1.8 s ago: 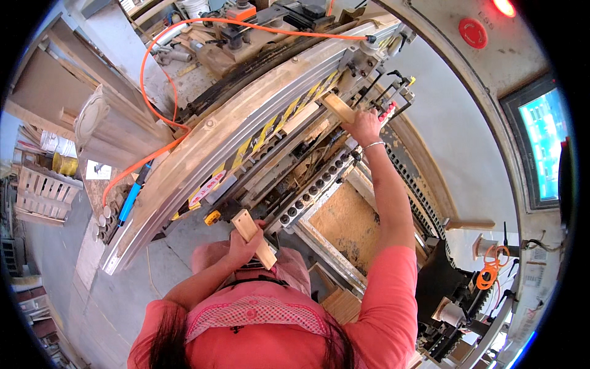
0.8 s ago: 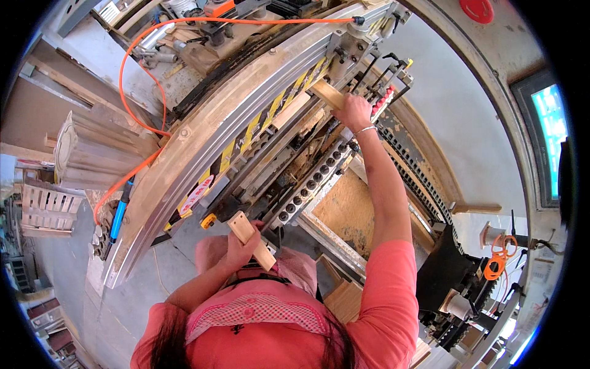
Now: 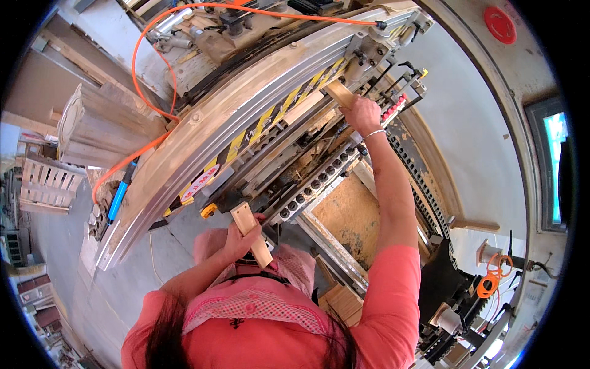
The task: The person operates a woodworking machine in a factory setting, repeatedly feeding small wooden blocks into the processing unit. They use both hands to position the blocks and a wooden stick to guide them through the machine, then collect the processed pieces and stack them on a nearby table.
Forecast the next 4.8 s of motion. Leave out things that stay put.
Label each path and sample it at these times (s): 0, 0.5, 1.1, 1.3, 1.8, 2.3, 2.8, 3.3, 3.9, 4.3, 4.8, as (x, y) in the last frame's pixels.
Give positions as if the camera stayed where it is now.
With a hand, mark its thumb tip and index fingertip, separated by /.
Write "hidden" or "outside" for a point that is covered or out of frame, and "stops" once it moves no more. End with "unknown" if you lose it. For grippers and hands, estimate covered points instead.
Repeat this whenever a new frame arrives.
small wooden block: (252, 235) (239, 237) (194, 239) (173, 225) (168, 185) (174, 183) (169, 182) hidden hidden hidden hidden
small wooden block: (342, 95) (344, 94) (351, 93) (357, 95) hidden hidden hidden (354, 108) (343, 98) (340, 101) (338, 100)
left hand: (259, 226)/(261, 221) (239, 225)/(247, 226) (184, 236)/(185, 229) (166, 224)/(164, 217) (163, 186)/(161, 182) (169, 183)/(168, 182) (166, 184)/(166, 184) (217, 235)/(218, 229) (266, 227)/(266, 212) (263, 232)/(263, 215) (258, 234)/(259, 218)
right hand: (342, 110)/(356, 105) (343, 107)/(358, 103) (348, 103)/(363, 98) (358, 103)/(370, 91) (373, 202)/(383, 190) (373, 249)/(384, 242) (369, 236)/(379, 229) (366, 134)/(376, 124) (350, 116)/(361, 110) (346, 121)/(357, 114) (344, 118)/(355, 113)

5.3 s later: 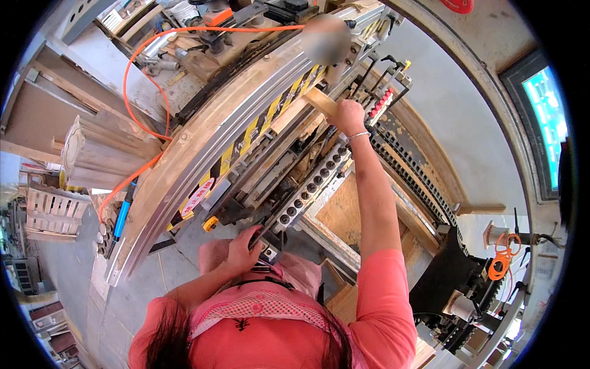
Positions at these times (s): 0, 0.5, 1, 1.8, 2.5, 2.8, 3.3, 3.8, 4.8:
small wooden block: (322, 102) (322, 104) (336, 106) (336, 106) (336, 106) (336, 106) hidden hidden (292, 191)
small wooden block: hidden hidden hidden (318, 363) (322, 363) (362, 323) (332, 110) (330, 104) (320, 143)
left hand: (260, 243)/(259, 228) (258, 243)/(258, 228) (263, 232)/(265, 214) (267, 223)/(270, 206) (268, 226)/(272, 211) (269, 231)/(272, 214) (263, 242)/(264, 222) (267, 241)/(262, 218) (291, 202)/(290, 187)
right hand: (329, 119)/(340, 113) (327, 117)/(339, 112) (323, 180)/(336, 174) (305, 366)/outside (307, 365)/outside (346, 334)/(361, 335) (344, 139)/(355, 129) (340, 120)/(347, 110) (335, 170)/(340, 154)

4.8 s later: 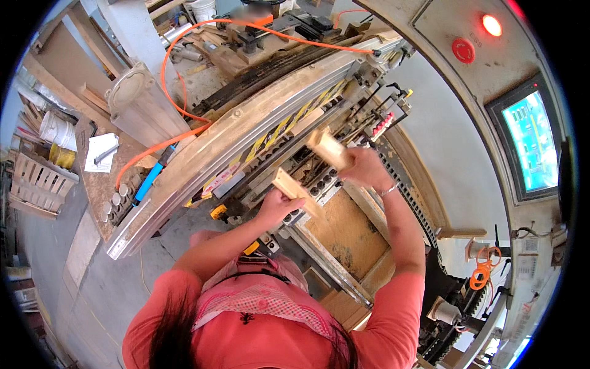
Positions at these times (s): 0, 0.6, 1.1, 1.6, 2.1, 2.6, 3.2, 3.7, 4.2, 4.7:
small wooden block: (297, 193) (263, 227) (266, 230) (266, 231) (266, 231) (266, 231) (267, 232) (268, 233) (272, 231) (211, 249)
small wooden block: (332, 150) (337, 118) (337, 119) (336, 118) (334, 116) (333, 116) (333, 117) (334, 118) (339, 118) (348, 118)
left hand: (301, 199)/(300, 186) (267, 227)/(267, 218) (269, 230)/(266, 220) (269, 230)/(267, 221) (269, 231)/(266, 221) (269, 231)/(267, 221) (270, 232)/(267, 221) (272, 234)/(268, 224) (276, 232)/(271, 221) (219, 256)/(219, 249)
right hand: (344, 175)/(349, 162) (343, 135)/(351, 128) (341, 134)/(352, 131) (339, 132)/(351, 128) (337, 131)/(348, 125) (337, 130)/(347, 125) (336, 131)/(347, 126) (338, 130)/(347, 126) (340, 129)/(349, 124) (347, 126)/(358, 116)

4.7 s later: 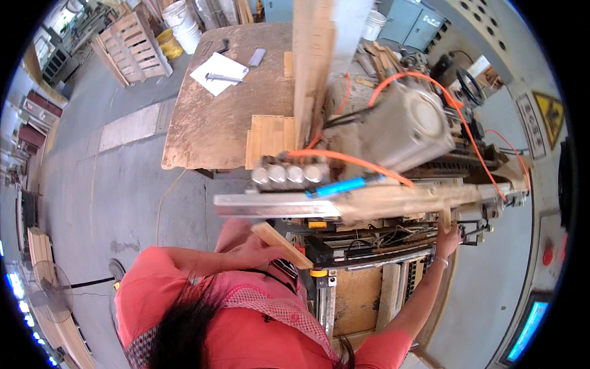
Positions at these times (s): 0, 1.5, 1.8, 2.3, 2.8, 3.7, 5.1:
small wooden block: (281, 245) (257, 155) (249, 150) hidden hidden hidden hidden
left hand: (285, 257)/(290, 251) (256, 151)/(258, 150) (248, 147)/(249, 145) (291, 244)/(297, 241) (333, 270)/(346, 255) stops
right hand: (442, 226)/(453, 225) (373, 332)/(382, 329) (389, 314)/(396, 314) (440, 240)/(453, 238) (434, 228)/(443, 229) (439, 226)/(445, 228) (438, 223)/(447, 224)

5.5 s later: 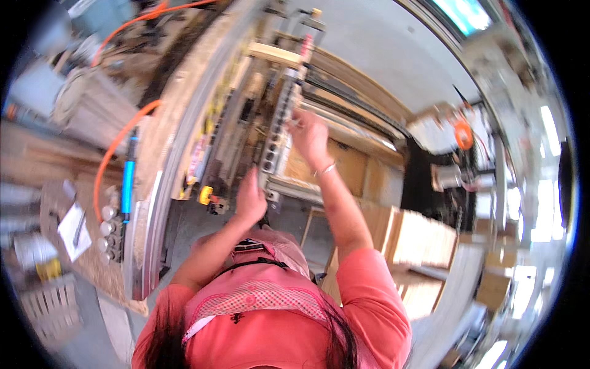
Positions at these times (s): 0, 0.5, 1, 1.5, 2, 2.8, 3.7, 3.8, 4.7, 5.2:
small wooden block: (275, 55) (275, 55) (275, 55) (275, 55) (275, 55) hidden (262, 142) (252, 152) (249, 192) (249, 193)
small wooden block: hidden hidden hidden (377, 295) (393, 254) (265, 55) (270, 112) (275, 83) (265, 57) (264, 57)
left hand: (258, 188)/(254, 168) (253, 180)/(251, 159) (252, 179)/(250, 158) (256, 182)/(254, 160) (257, 186)/(256, 165) (257, 196)/(252, 178) (271, 141)/(265, 129) (260, 152)/(253, 141) (254, 191)/(249, 182) (252, 192)/(247, 184)
right hand: (290, 125)/(297, 114) (355, 289)/(357, 288) (367, 308)/(376, 308) (370, 307)/(378, 307) (382, 267)/(397, 261) (278, 64)/(282, 56) (295, 123)/(292, 109) (294, 100)/(293, 87) (277, 69)/(285, 60) (274, 68)/(283, 61)

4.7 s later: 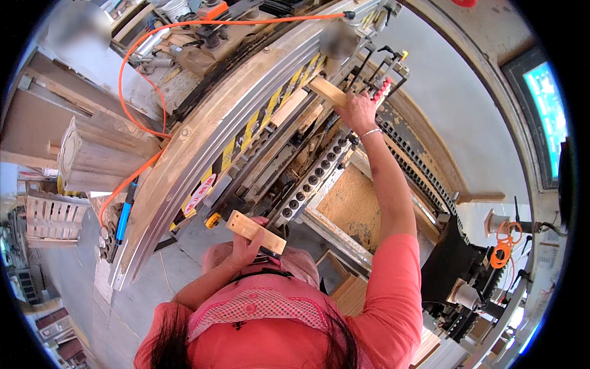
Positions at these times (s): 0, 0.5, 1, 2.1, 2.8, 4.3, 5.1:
small wooden block: (256, 232) (256, 233) (256, 233) (228, 254) (164, 227) (167, 199) hidden
small wooden block: (329, 92) (328, 92) (325, 90) (333, 87) (351, 98) (363, 113) (331, 92)
left hand: (262, 232)/(260, 222) (260, 232)/(258, 223) (261, 232)/(260, 223) (225, 248)/(229, 242) (160, 229)/(158, 223) (171, 208)/(166, 203) (266, 238)/(264, 220)
right hand: (337, 110)/(350, 103) (335, 107)/(347, 103) (327, 102)/(342, 99) (331, 100)/(347, 96) (343, 104)/(354, 89) (375, 220)/(381, 219) (339, 105)/(348, 97)

